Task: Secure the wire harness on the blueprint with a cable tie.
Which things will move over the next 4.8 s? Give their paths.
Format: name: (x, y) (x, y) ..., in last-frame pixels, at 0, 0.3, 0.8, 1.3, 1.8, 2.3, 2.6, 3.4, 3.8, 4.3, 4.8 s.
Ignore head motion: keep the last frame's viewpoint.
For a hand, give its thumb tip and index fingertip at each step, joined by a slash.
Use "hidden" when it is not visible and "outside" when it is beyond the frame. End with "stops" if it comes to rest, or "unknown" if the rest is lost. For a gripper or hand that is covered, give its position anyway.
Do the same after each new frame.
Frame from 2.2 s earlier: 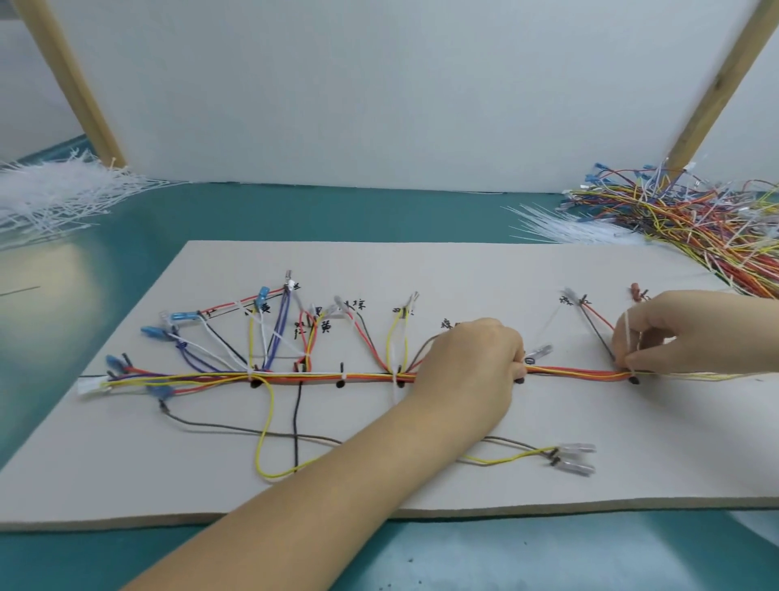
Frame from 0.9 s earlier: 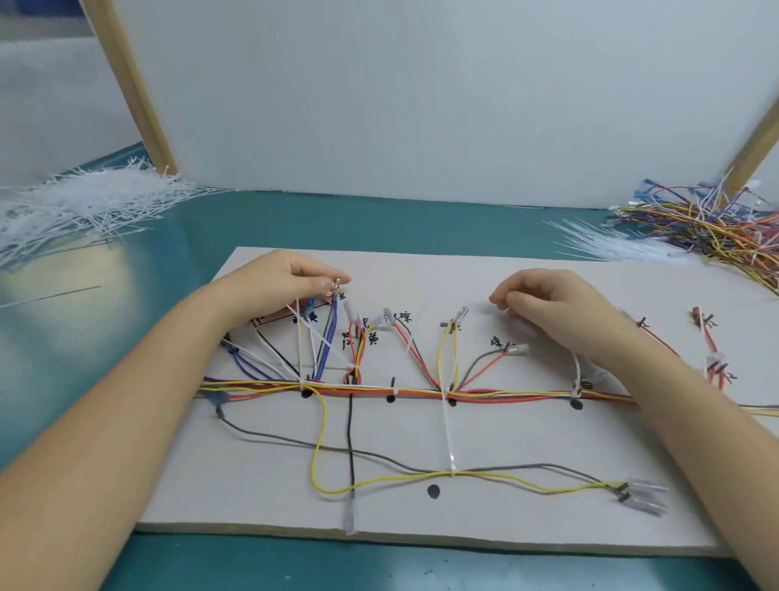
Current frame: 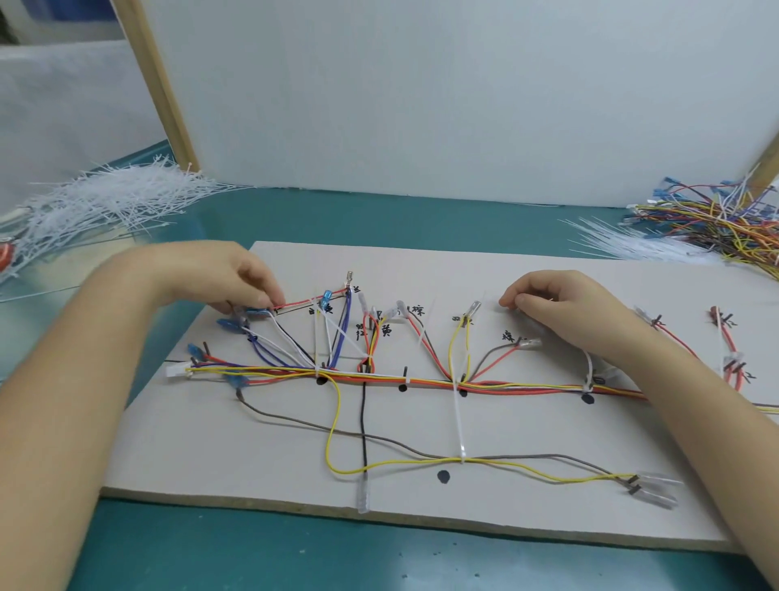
left hand: (271, 300)/(281, 310) (260, 313)/(260, 312) (240, 312)/(243, 309) (173, 378)/(193, 349) (250, 374)/(247, 368) (222, 381)/(228, 378) (231, 388)/(236, 378) (377, 282)/(383, 287) (381, 301)/(390, 300) (378, 301)/(384, 301) (370, 307)/(399, 310)

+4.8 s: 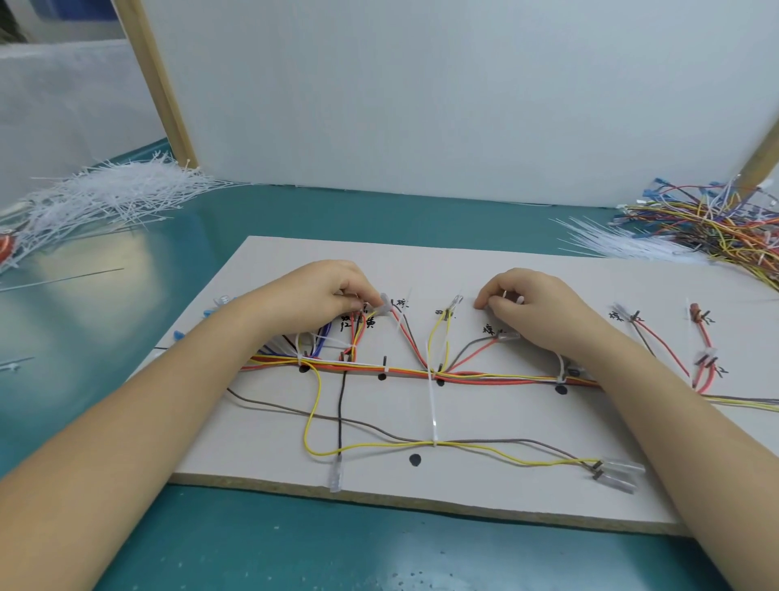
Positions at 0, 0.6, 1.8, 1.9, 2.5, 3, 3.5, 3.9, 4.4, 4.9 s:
left hand: (357, 300)/(385, 304) (353, 303)/(376, 299) (384, 279)/(389, 291) (378, 277)/(390, 288) (365, 281)/(383, 293) (366, 283)/(382, 296) (373, 249)/(388, 257) (377, 450)/(361, 454) (362, 443)/(381, 413) (360, 446)/(347, 457)
right hand: (493, 293)/(475, 306) (493, 293)/(476, 305) (482, 308)/(452, 321) (486, 301)/(449, 300) (506, 278)/(477, 274) (577, 276)/(540, 279) (589, 365)/(573, 344) (640, 502)/(610, 477) (621, 473)/(601, 463) (622, 474)/(600, 463)

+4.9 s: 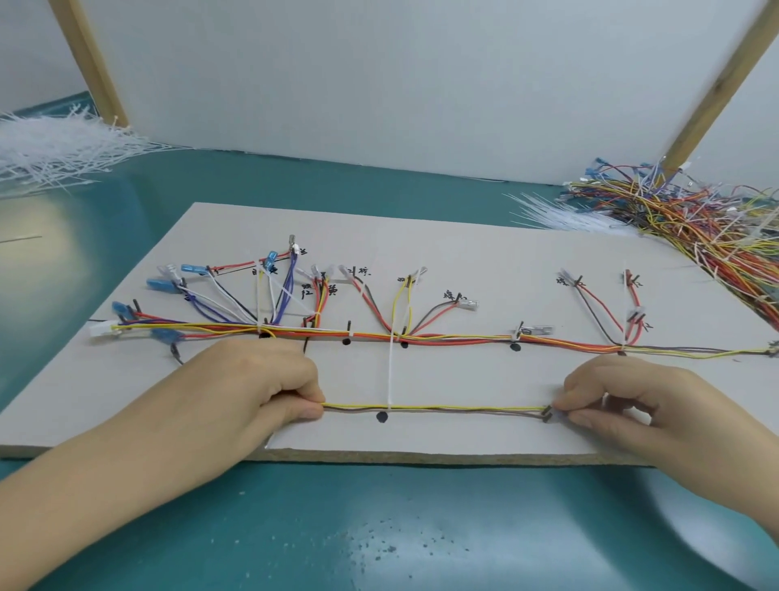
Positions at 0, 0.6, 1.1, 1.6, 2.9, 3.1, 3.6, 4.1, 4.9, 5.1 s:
multicolored wire harness: (375, 338) (379, 336) (377, 337) (377, 337) (370, 338) (463, 340) (291, 331) (399, 337) (377, 338) (304, 331)
left hand: (326, 407)/(313, 420) (483, 415)/(490, 384) (481, 452)/(490, 415) (480, 456)/(489, 414) (482, 465)/(493, 423) (468, 339)/(488, 320) (244, 238)/(234, 255) (264, 278)/(262, 282) (254, 271)/(261, 273) (286, 270)/(288, 265)
right hand: (567, 418)/(549, 408) (590, 231)/(569, 260) (648, 254)/(624, 284) (639, 248)/(618, 269) outside/(743, 310) (639, 265)/(604, 266) (303, 287)/(287, 302) (265, 303)/(255, 317) (266, 313)/(262, 311) (293, 300)/(295, 322)

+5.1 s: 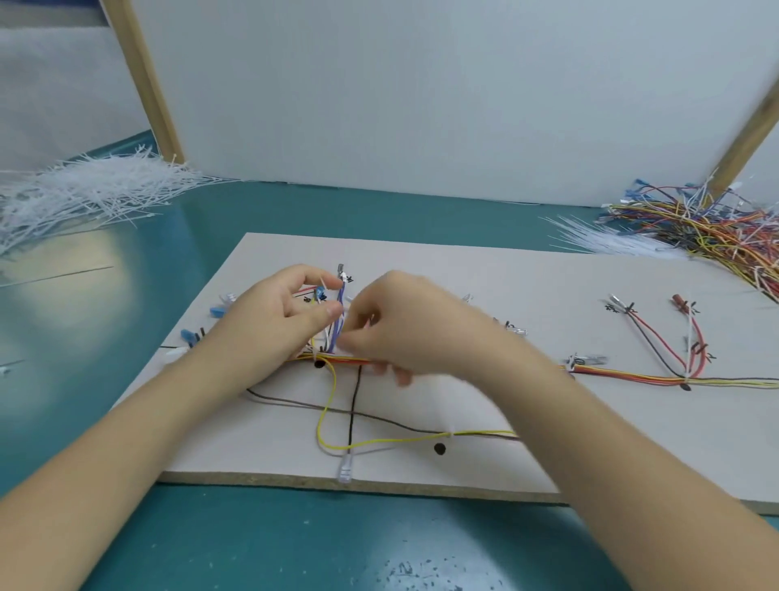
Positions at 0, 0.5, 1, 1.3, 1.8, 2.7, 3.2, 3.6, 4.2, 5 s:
multicolored wire harness: (363, 361) (398, 363) (397, 364) (396, 365) (417, 365) (412, 365) (439, 370) (439, 368) (446, 368) (439, 368)
left hand: (341, 299)/(343, 294) (323, 286)/(346, 302) (331, 290)/(353, 306) (340, 282)/(355, 276) (414, 348)/(414, 315) (416, 339)/(412, 345) (444, 393)/(432, 408) (450, 427)/(448, 442) (449, 327)/(459, 323) (479, 277)/(492, 282)
right hand: (350, 329)/(351, 350) (366, 318)/(354, 326) (358, 321)/(353, 329) (351, 308)/(347, 235) (394, 354)/(400, 359) (397, 345)/(411, 352) (438, 432)/(440, 438) (430, 433)/(443, 452) (456, 340)/(449, 343) (449, 359)/(439, 346)

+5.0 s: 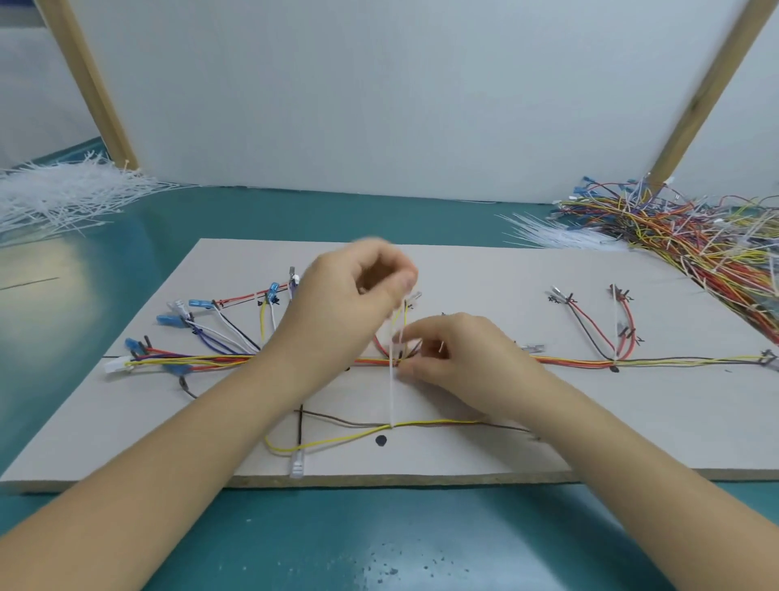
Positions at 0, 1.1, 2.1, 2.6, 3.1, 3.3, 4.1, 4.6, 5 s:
left hand: (412, 273)/(421, 277) (526, 333)/(530, 339) (619, 329)/(626, 335) (455, 176)/(483, 174) (303, 263)/(292, 275) (310, 259)/(293, 275) (299, 253)/(287, 273) (267, 266)/(241, 286) (227, 302)/(216, 311)
right hand: (395, 354)/(386, 341) (494, 347)/(504, 357) (603, 358)/(610, 364) (601, 269)/(602, 217) (300, 301)/(314, 290) (295, 309)/(307, 294) (312, 292)/(338, 304) (368, 270)/(366, 279) (410, 300)/(398, 306)

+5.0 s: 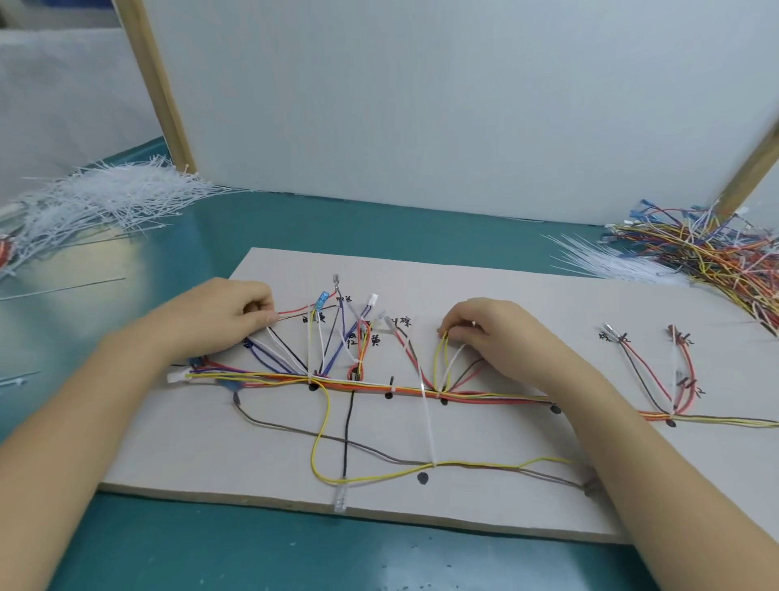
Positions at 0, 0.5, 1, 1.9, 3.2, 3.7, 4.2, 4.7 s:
multicolored wire harness: (416, 392) (416, 391) (416, 392) (417, 391) (414, 385) (416, 391) (430, 364) (427, 333)
left hand: (275, 314)/(265, 324) (246, 345)/(254, 327) (235, 296)/(245, 273) (196, 373)/(208, 369) (313, 339)/(306, 343) (343, 389)/(329, 371) (334, 377)/(331, 363) (338, 341)/(332, 338)
right hand: (453, 327)/(441, 332) (492, 365)/(481, 357) (500, 341)/(487, 354) (497, 343)/(495, 353) (407, 280)/(415, 280) (508, 402)/(504, 395) (532, 404)/(528, 380) (552, 393)/(547, 395)

